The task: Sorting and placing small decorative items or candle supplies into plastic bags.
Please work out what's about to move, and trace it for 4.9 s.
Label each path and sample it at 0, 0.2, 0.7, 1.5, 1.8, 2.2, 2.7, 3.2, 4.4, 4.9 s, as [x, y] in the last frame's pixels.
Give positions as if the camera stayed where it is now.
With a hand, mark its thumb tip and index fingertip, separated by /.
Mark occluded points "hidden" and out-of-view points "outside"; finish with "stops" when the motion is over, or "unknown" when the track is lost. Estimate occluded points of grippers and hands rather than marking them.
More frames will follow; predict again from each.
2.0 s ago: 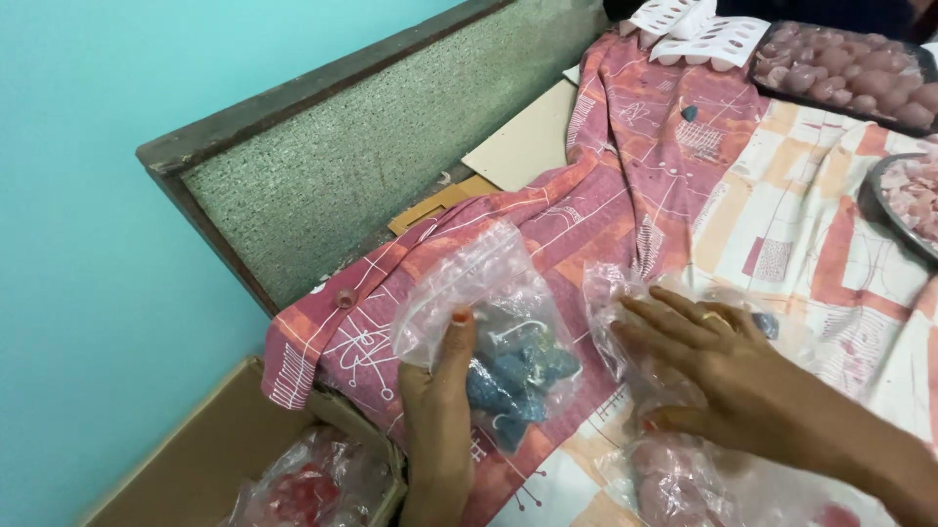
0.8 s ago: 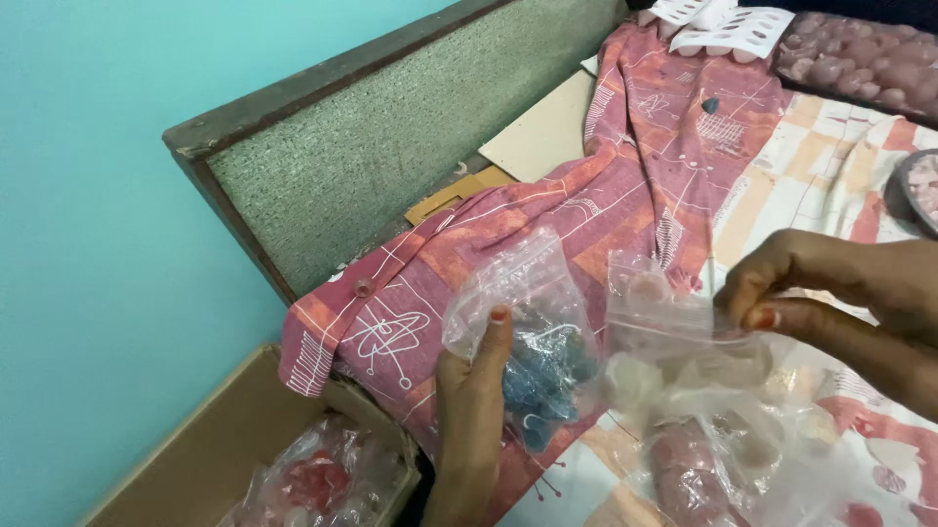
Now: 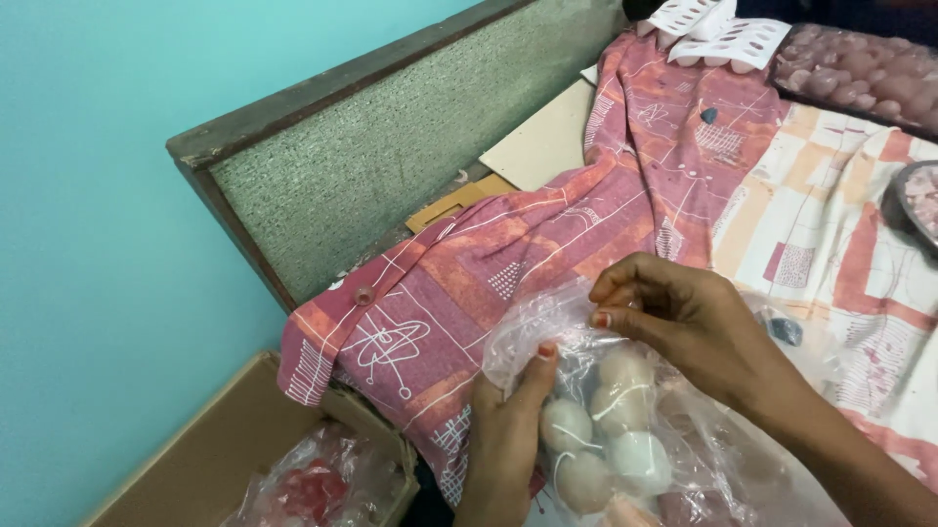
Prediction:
clear bag of blue candles: [550, 366] [528, 365] [523, 365] [540, 364] hidden hidden hidden hidden hidden hidden
clear bag of round cream candles: [601, 417] [578, 407] [567, 396] [577, 401] [588, 366] [591, 387] [608, 411] [611, 406] [612, 410] [551, 447]
clear bag of pink candles: [660, 321] [660, 321] [660, 321] [670, 352] [704, 349] [665, 380] [670, 392] [672, 387] [658, 365] [591, 413]
left hand: [550, 351]/[558, 349] [518, 342]/[529, 327] [507, 340]/[521, 332] [529, 338]/[544, 356] [550, 308]/[555, 327] [558, 366]/[578, 338] [636, 377]/[610, 340] [624, 358]/[615, 339] [618, 359]/[615, 339] [567, 430]/[521, 298]
right hand: [606, 318]/[597, 307] [680, 282]/[673, 269] [663, 300]/[645, 259] [697, 337]/[690, 285] [715, 321]/[716, 315] [682, 346]/[679, 335] [658, 339]/[651, 325] [700, 341]/[692, 331] [649, 354]/[640, 264] [611, 365]/[588, 349]

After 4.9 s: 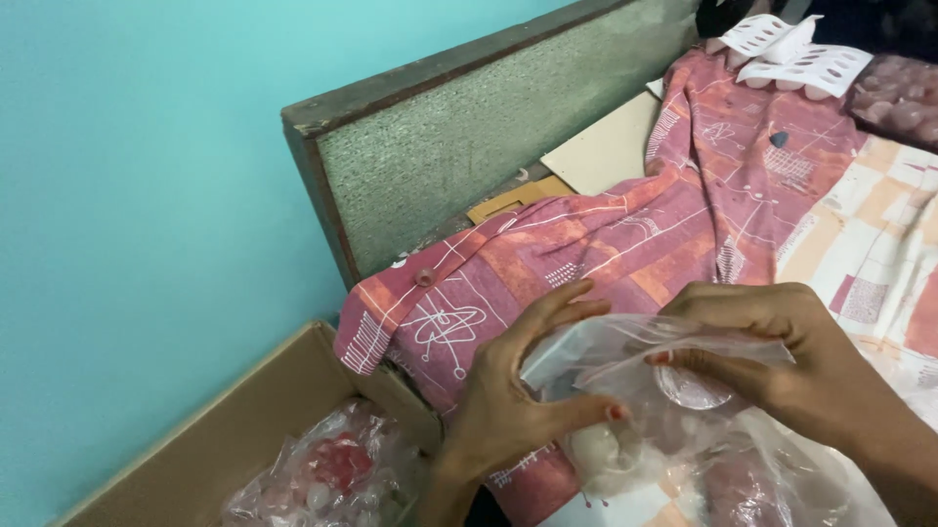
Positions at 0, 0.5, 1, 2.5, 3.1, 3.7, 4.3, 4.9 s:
clear bag of blue candles: hidden [312, 459] [277, 512] [379, 449] [380, 456] stops
clear bag of round cream candles: [608, 432] hidden hidden hidden hidden [463, 523] [455, 518] [413, 525]
clear bag of pink candles: [686, 388] [360, 353] [273, 397] outside [335, 503] [320, 502] stops
left hand: [627, 417]/[590, 288] [267, 388]/[313, 371] [180, 496]/[202, 510] outside [286, 520]/[325, 504] outside/[423, 515] [475, 469]/[472, 491] [376, 523]/[375, 511]
right hand: [669, 364]/[646, 346] [293, 313]/[296, 330] [196, 358]/[217, 384] [359, 451]/[382, 416] [348, 494]/[364, 480] [449, 486]/[442, 464] unknown

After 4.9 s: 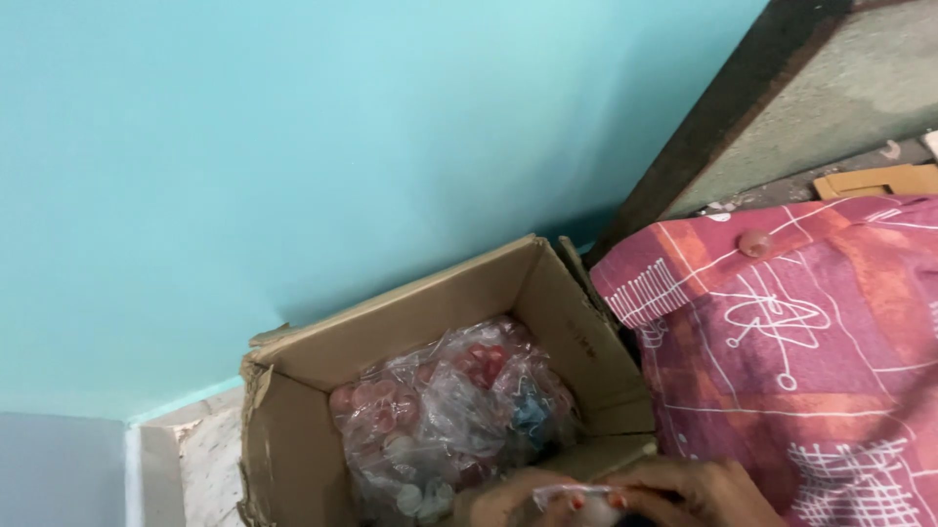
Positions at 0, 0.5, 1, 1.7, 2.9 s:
clear bag of round cream candles: [579, 505] [445, 404] hidden hidden hidden
clear bag of white candles: hidden hidden hidden outside [919, 486]
left hand: [555, 488]/[555, 475] [437, 493]/[445, 470] [501, 436]/[506, 405] outside [931, 395]/[910, 406]
right hand: [621, 499]/[608, 475] [522, 451]/[507, 445] [725, 522]/[694, 483] outside outside

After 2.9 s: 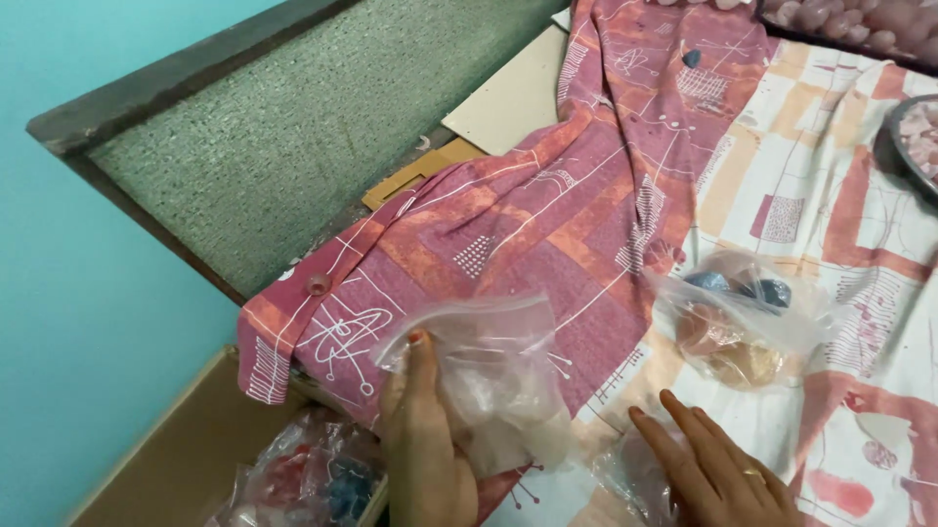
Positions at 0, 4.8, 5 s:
clear bag of white candles: [484, 384] outside outside
clear bag of pink disc candles: [638, 476] outside outside
left hand: [413, 330]/[445, 330] outside outside
right hand: [685, 479]/[652, 410] outside outside

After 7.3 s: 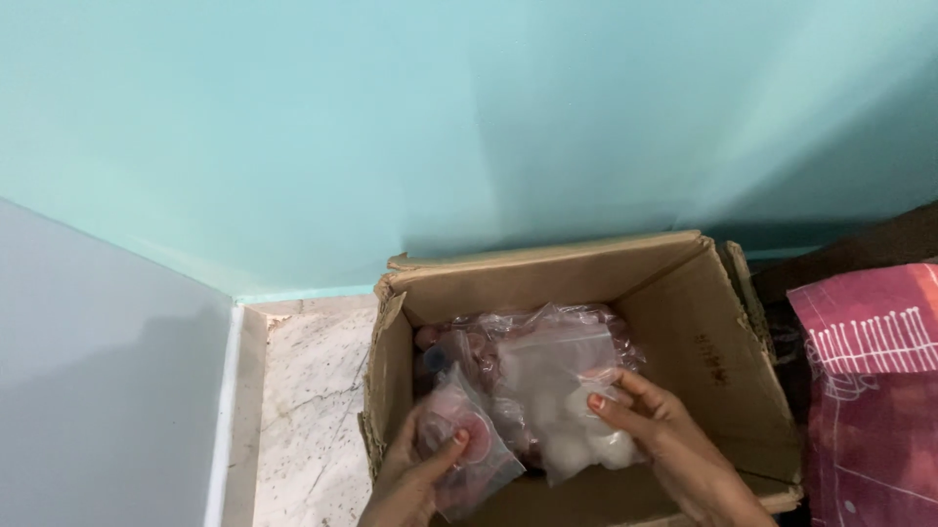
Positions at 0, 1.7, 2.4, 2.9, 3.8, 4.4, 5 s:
right hand: [595, 396]/[581, 392] outside outside outside outside outside outside

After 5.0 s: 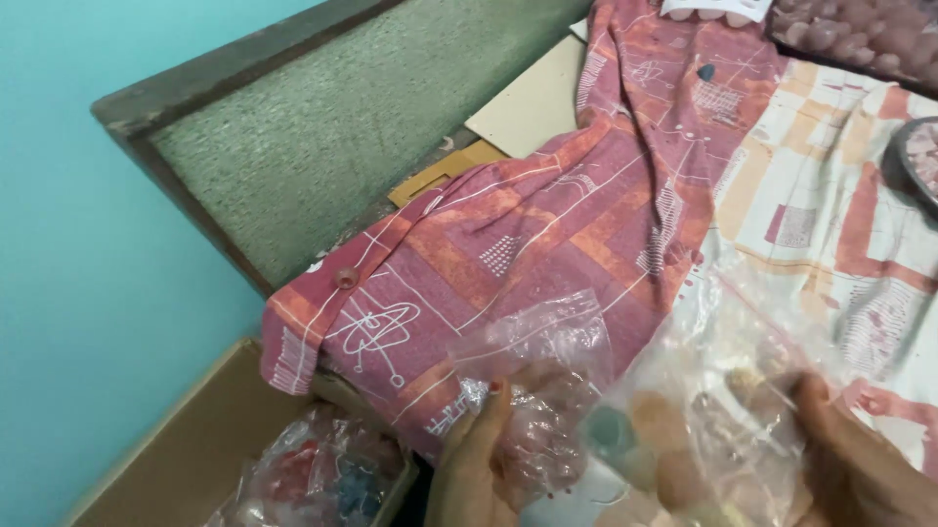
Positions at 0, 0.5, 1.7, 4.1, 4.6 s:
small clear bag of mauve candles: [535, 395] [325, 484] outside hidden hidden
clear bag of multicoloured candles: [711, 425] [363, 479] hidden hidden hidden
left hand: [492, 380]/[543, 371] [351, 503]/[373, 472] outside outside outside
right hand: [803, 388]/[771, 374] [498, 388]/[482, 387] outside unknown

